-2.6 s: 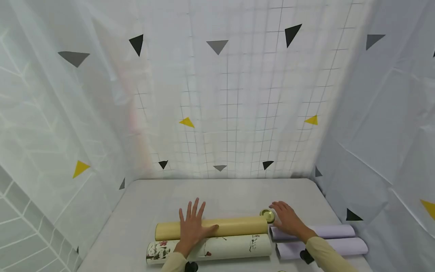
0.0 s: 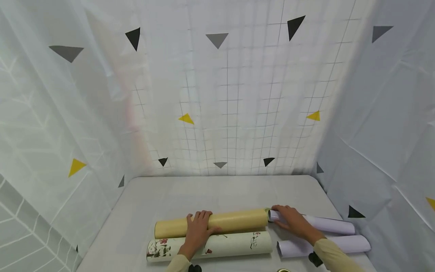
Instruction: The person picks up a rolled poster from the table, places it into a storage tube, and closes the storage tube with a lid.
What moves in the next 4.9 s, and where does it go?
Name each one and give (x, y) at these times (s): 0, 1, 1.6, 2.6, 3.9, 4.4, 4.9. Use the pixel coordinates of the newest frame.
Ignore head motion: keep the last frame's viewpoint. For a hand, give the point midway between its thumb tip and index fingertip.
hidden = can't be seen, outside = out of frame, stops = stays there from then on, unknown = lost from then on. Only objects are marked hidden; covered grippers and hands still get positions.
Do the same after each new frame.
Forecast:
rolled white poster: (312, 223) (304, 219) (299, 217) (288, 215) (274, 214) stops
right hand: (277, 216) (270, 213) (281, 213) (283, 216) (295, 213) (301, 215) (292, 215)

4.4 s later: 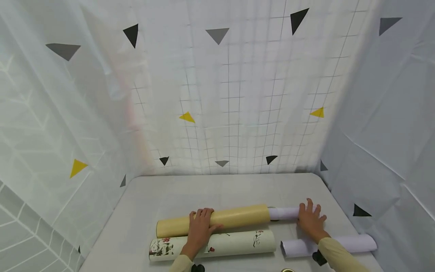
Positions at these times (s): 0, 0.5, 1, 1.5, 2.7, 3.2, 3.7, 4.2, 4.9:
right hand: (305, 215) (295, 214) (287, 211) (282, 212) (272, 214) (271, 214) (269, 212) (265, 211) (274, 212)

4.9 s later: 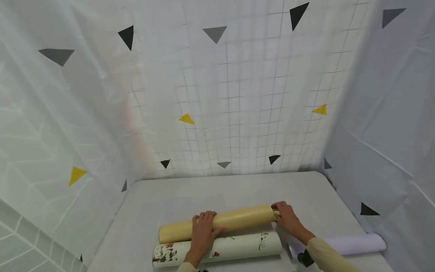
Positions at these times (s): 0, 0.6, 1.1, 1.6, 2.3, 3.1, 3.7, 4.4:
right hand: (279, 213) (285, 219) (284, 215) (286, 219) (285, 214) (283, 214) (277, 209) (272, 205)

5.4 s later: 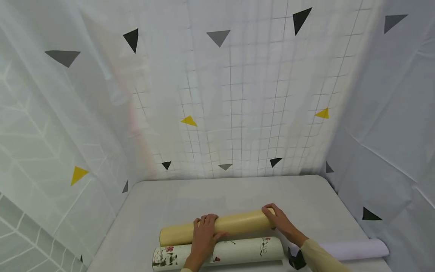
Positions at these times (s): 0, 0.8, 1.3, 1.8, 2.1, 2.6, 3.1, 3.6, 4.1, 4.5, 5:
left hand: (227, 226) (229, 225) (229, 226) (229, 228) (229, 227) (233, 228) (244, 236) (247, 249) stops
right hand: (267, 209) (268, 206) (268, 210) (270, 212) (271, 212) (270, 213) (270, 211) (269, 210) (273, 207) (284, 210) (293, 232)

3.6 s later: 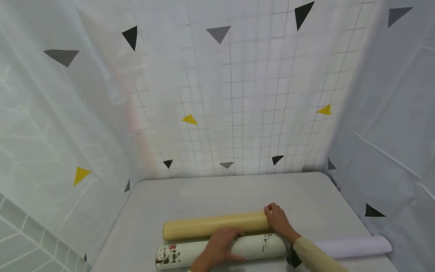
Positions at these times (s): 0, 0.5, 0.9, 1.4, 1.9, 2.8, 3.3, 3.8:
rolled white poster: (343, 248) (343, 248) (343, 248) (343, 248) (341, 247) (328, 239) stops
right hand: (271, 209) (274, 206) (286, 210) (295, 231) (300, 245) (284, 230) stops

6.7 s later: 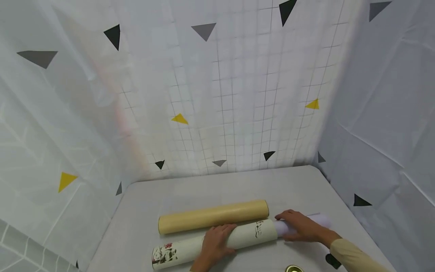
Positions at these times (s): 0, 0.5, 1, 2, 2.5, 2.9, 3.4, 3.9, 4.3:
rolled white poster: (288, 227) (281, 226) (280, 227) (280, 231) (279, 232) (278, 231) (275, 228) (275, 228) hidden
right hand: (283, 228) (304, 225) (303, 228) (289, 232) (285, 234) (281, 233) (273, 230) stops

